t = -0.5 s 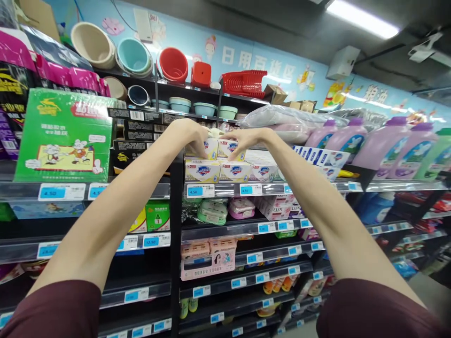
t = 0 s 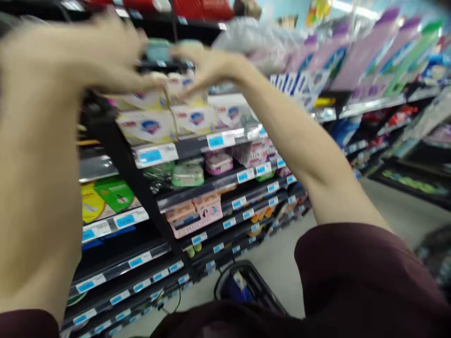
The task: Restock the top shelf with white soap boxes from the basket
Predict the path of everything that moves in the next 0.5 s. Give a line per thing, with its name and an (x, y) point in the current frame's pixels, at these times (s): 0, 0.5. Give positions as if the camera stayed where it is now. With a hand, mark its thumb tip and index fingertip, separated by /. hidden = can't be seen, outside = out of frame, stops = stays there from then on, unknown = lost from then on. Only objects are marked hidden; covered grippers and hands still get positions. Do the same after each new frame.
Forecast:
right hand: (184, 107)/(176, 83) (285, 270)/(284, 272)

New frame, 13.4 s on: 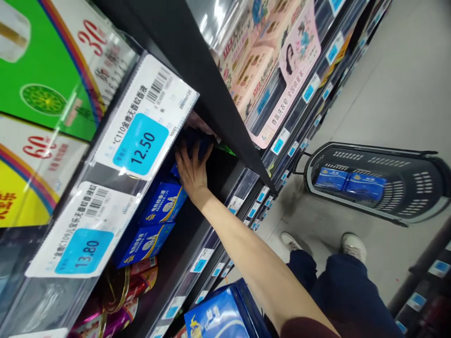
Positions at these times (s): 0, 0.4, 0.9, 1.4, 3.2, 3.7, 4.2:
stack of blue mosquito coil boxes: hidden hidden hidden (222, 296) hidden hidden (177, 152)
right hand: (184, 169)/(175, 149) (179, 167)/(178, 142) (174, 161)/(187, 139) (210, 167)/(200, 172) unknown

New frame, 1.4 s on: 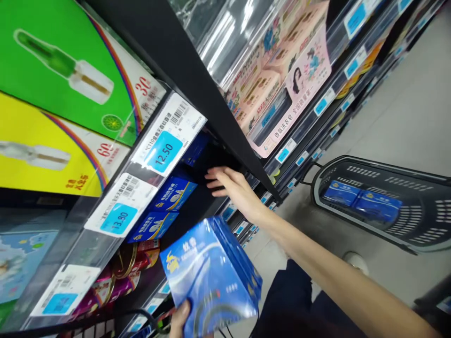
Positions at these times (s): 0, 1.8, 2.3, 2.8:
stack of blue mosquito coil boxes: (211, 277) hidden hidden (188, 151)

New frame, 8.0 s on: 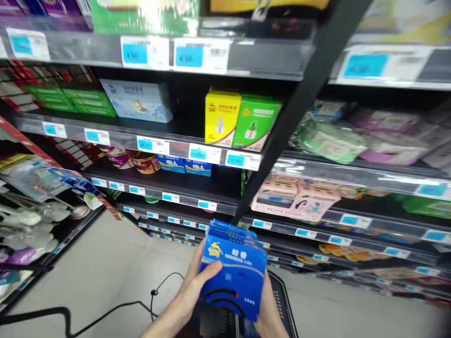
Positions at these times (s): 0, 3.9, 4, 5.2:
left hand: (209, 251)/(201, 229) (258, 299)/(258, 293) (262, 303)/(261, 294) (254, 281)/(262, 284)
right hand: (255, 254)/(235, 255) outside outside unknown

